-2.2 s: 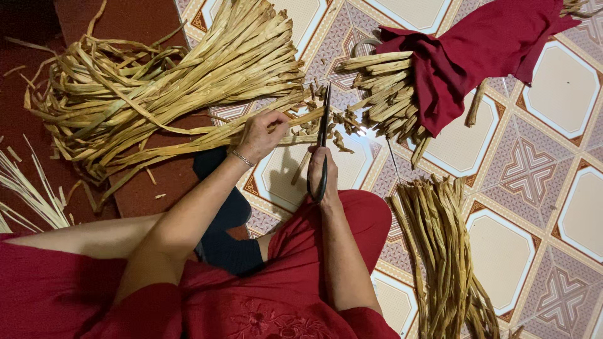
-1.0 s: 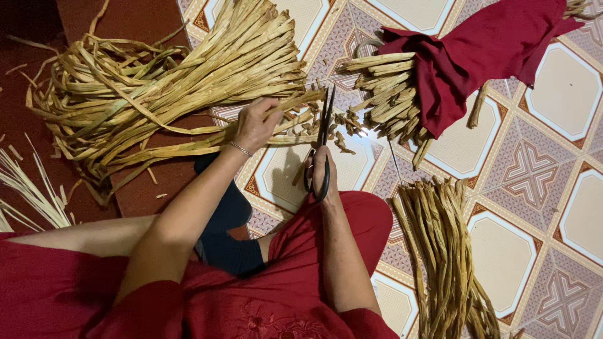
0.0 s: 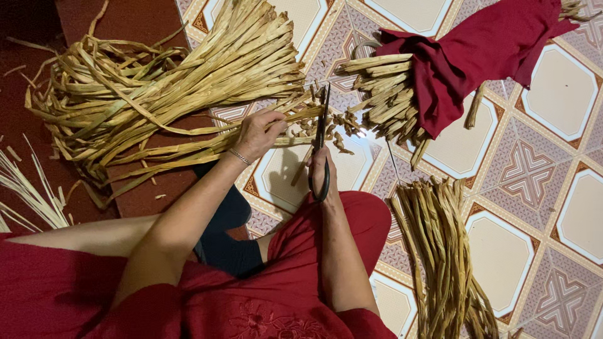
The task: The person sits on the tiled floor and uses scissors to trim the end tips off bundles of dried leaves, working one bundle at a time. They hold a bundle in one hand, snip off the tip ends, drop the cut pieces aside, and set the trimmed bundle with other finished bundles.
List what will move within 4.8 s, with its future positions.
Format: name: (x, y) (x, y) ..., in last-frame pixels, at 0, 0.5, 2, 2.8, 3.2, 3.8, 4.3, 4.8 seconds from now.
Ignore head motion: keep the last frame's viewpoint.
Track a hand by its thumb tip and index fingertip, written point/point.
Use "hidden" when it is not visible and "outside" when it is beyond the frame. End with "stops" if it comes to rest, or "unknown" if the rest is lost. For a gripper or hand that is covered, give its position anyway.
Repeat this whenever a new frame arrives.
black scissors: (320, 141) (327, 144) (313, 141) (317, 141) (311, 144) (337, 145) (333, 146) (318, 143)
left hand: (284, 124)/(283, 118) (283, 124)/(284, 120) (284, 119)/(281, 117) (298, 124)/(294, 115) (305, 110)/(304, 109) (297, 116)/(292, 118) (288, 118)/(284, 115) (292, 111)/(290, 111)
right hand: (325, 149)/(310, 147) (328, 150)/(313, 154) (315, 149)/(304, 151) (317, 149)/(306, 153) (315, 153)/(302, 147) (342, 148)/(320, 151) (340, 146)/(318, 151) (320, 145)/(309, 151)

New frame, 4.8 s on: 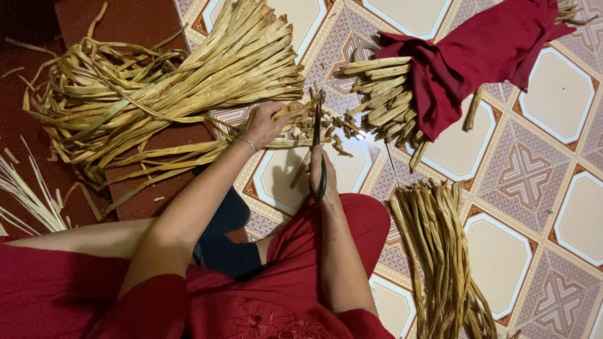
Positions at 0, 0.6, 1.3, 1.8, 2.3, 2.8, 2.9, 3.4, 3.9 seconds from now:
black scissors: (317, 145) (322, 145) (341, 151) (343, 153) (341, 147) (326, 144) (322, 142) stops
small bundle of dried leaves: (209, 151) (209, 152) (212, 151) (214, 146) (207, 122) (214, 114) (208, 114) (217, 123) (219, 125)
left hand: (291, 114)/(289, 113) (287, 121)/(287, 119) (306, 128)/(302, 101) (267, 142)/(269, 123) (257, 98)/(252, 91) (261, 96)/(257, 91) (259, 94)/(255, 88) (271, 107)/(266, 103) (275, 113)/(271, 104)
right hand: (319, 148)/(308, 153) (325, 147)/(310, 156) (355, 147)/(327, 151) (356, 147)/(329, 151) (352, 145)/(328, 150) (328, 145)/(313, 149) (322, 146)/(309, 147) (316, 146)/(308, 155) (317, 147)/(309, 150)

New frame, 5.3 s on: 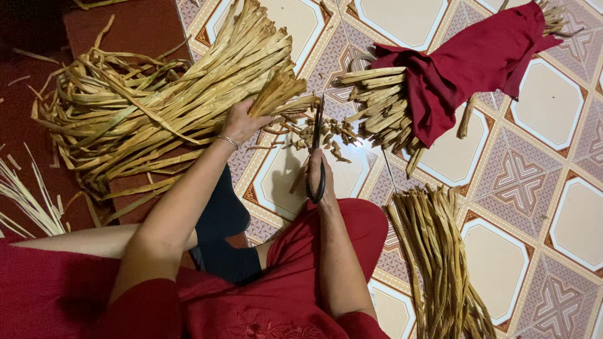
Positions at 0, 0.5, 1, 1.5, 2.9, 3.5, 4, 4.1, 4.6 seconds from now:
black scissors: (317, 147) (316, 147) (331, 150) (330, 149) (313, 148) (326, 150) (320, 150) (316, 149) (310, 148)
left hand: (274, 118)/(268, 106) (273, 127)/(268, 122) (269, 114)/(257, 109) (259, 117)/(259, 111) (268, 131)/(263, 121) (253, 108)/(249, 101) (258, 106)/(254, 101) (262, 112)/(255, 106) (269, 133)/(259, 119)
right hand: (318, 150)/(306, 160) (318, 150)/(304, 153) (335, 150)/(315, 156) (337, 149)/(315, 155) (315, 154)/(304, 160) (332, 149)/(313, 155) (326, 149)/(308, 157) (319, 150)/(305, 156) (311, 150)/(301, 152)

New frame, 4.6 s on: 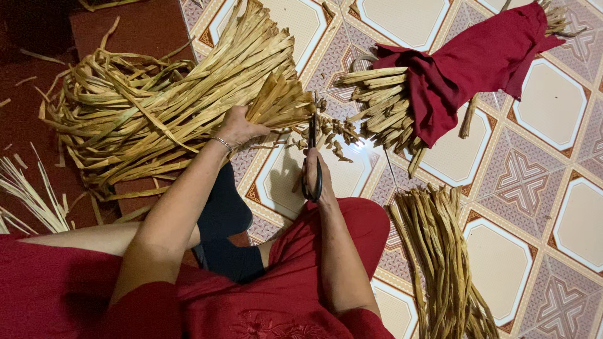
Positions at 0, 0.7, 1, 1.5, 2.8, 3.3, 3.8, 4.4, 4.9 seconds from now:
black scissors: (312, 148) (319, 148) (308, 148) (300, 153) (298, 194) stops
small bundle of dried leaves: (220, 132) (214, 89) (181, 62) (120, 47) (456, 3) (421, 13) (442, 14) (342, 167) (314, 199)
left hand: (272, 133)/(262, 119) (245, 91)/(235, 82) (211, 45)/(183, 35) (186, 0)/outside outside unknown
right hand: (313, 149)/(304, 152) (309, 146)/(314, 153) (295, 159)/(314, 151) (296, 171)/(306, 155) (334, 132)/(469, 59) (328, 155)/(320, 78) (555, 126)/(566, 132) (413, 219)/(426, 225) (383, 200)/(381, 197)

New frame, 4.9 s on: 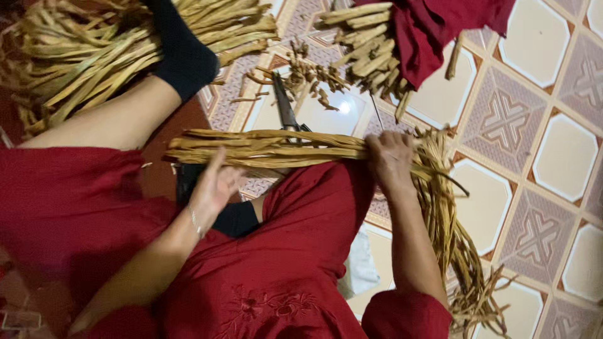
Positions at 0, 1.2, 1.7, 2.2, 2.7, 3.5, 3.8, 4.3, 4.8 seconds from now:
black scissors: (290, 124) (290, 124) (284, 122) (286, 126) (292, 135) (308, 84) (305, 87) (296, 85) (309, 106)
small bundle of dried leaves: (301, 149) (253, 141) (188, 55) (168, 44) (163, 40) (192, 58) (190, 64) (198, 80) (166, 49)
left hand: (219, 152)/(228, 158) (278, 137)/(283, 73) (230, 42)/(221, 49) outside/(183, 15) outside/(184, 15) (225, 43)/(225, 38) (230, 52)/(229, 41) (241, 75)/(245, 54) (193, 39)/(201, 33)
right hand: (370, 143)/(367, 140) (288, 111)/(280, 99) (277, 130)/(292, 114) (286, 144)/(298, 129) (279, 144)/(283, 146) (301, 97)/(300, 81) (295, 104)/(303, 74) (289, 103)/(289, 84) (329, 105)/(292, 102)

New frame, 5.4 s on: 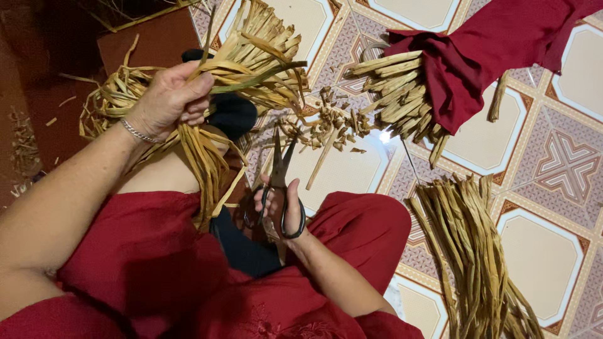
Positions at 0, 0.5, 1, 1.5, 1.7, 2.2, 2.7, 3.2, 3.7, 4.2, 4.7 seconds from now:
black scissors: (277, 179) (297, 163) (309, 163) (300, 166) (291, 169) (302, 164) (304, 167) (286, 172) (293, 171) (283, 170) (278, 180)
small bundle of dried leaves: (188, 108) (176, 112) (169, 108) (159, 103) (156, 100) (150, 100) (147, 97) (144, 99) stops
left hand: (210, 78)/(225, 76) (191, 91)/(205, 93) (172, 87)/(188, 88) (156, 68)/(171, 74) (154, 61)/(169, 67) (145, 58)/(164, 62) (139, 55)/(162, 58) (135, 57)/(161, 64) (136, 60)/(159, 66) (136, 68)/(157, 73) (136, 69)/(157, 73)
right hand: (299, 181)/(263, 176) (321, 165)/(282, 155) (327, 164)/(294, 158) (315, 162)/(283, 163) (312, 167)/(279, 166) (313, 165)/(287, 167) (313, 170)/(288, 164) (296, 177)/(272, 172) (299, 173)/(277, 175) (305, 171)/(265, 171) (303, 181)/(259, 182)

